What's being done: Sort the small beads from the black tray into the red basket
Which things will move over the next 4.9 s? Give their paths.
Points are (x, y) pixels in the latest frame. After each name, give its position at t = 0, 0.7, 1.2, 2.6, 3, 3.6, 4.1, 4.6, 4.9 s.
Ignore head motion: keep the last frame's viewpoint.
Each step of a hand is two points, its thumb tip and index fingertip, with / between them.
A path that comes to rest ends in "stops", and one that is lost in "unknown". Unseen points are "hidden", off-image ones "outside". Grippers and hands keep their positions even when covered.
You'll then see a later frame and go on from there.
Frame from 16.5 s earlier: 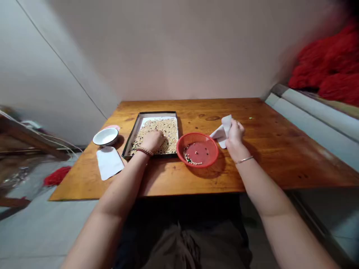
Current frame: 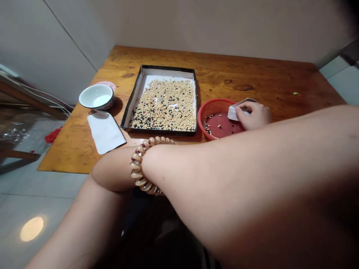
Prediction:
white tissue: (234, 112) (234, 113) (232, 113) (248, 101) (255, 101) (237, 102) (232, 91) (229, 119) (223, 121)
right hand: (237, 109)/(235, 108) (237, 111)/(236, 109) (235, 110)/(232, 110) (268, 90)/(259, 95) (280, 86)/(270, 91) (242, 92)/(237, 98) (241, 93)/(231, 96) (244, 95)/(224, 108) (223, 114)/(218, 113)

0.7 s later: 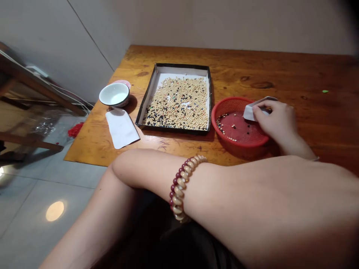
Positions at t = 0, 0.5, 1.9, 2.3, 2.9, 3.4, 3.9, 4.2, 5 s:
white tissue: (251, 112) (249, 111) (268, 99) (276, 99) (256, 100) (252, 88) (247, 117) (239, 120) (262, 92)
right hand: (255, 109)/(253, 107) (252, 109)/(249, 108) (294, 86)/(281, 93) (309, 82)/(295, 88) (262, 88)/(256, 95) (262, 89)/(250, 93) (266, 92)/(242, 106) (240, 113)/(234, 112) (286, 82)/(273, 87)

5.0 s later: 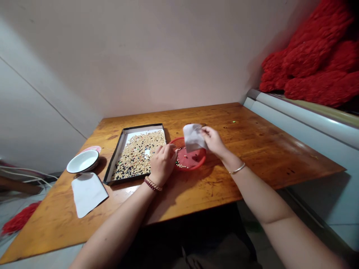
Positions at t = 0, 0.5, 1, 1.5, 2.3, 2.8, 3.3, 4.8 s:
white tissue: (194, 137) (189, 147) (186, 150) (189, 151) (212, 128) (186, 157) (185, 159) (190, 152)
left hand: (177, 151)/(175, 149) (154, 152)/(153, 153) (156, 153)/(155, 155) (155, 154)/(157, 155) (166, 148)/(165, 148) (182, 158)/(180, 161) (179, 156)/(179, 156) (150, 152)/(149, 150)
right hand: (200, 130)/(199, 133) (190, 144)/(193, 146) (186, 150)/(187, 152) (188, 146)/(187, 147) (215, 122)/(213, 126) (185, 151)/(183, 155) (184, 158)/(182, 159) (188, 148)/(188, 148)

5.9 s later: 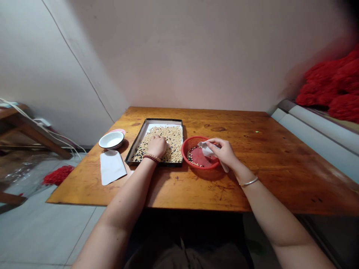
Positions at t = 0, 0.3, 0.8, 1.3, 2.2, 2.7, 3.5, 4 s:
white tissue: (207, 149) (208, 150) (209, 149) (205, 153) (202, 156) (205, 153) (223, 149) (204, 156)
left hand: (168, 144)/(165, 143) (167, 144)/(164, 143) (173, 136)/(172, 137) (196, 150)/(196, 149) (198, 153)/(197, 153) (193, 149)/(194, 150) (167, 139)/(166, 138) (169, 144)/(169, 145)
right hand: (207, 143)/(205, 144) (208, 142)/(205, 142) (208, 142)/(205, 142) (204, 147)/(201, 147) (200, 151)/(198, 152) (203, 148)/(202, 150) (218, 137)/(219, 140) (201, 153)/(202, 155)

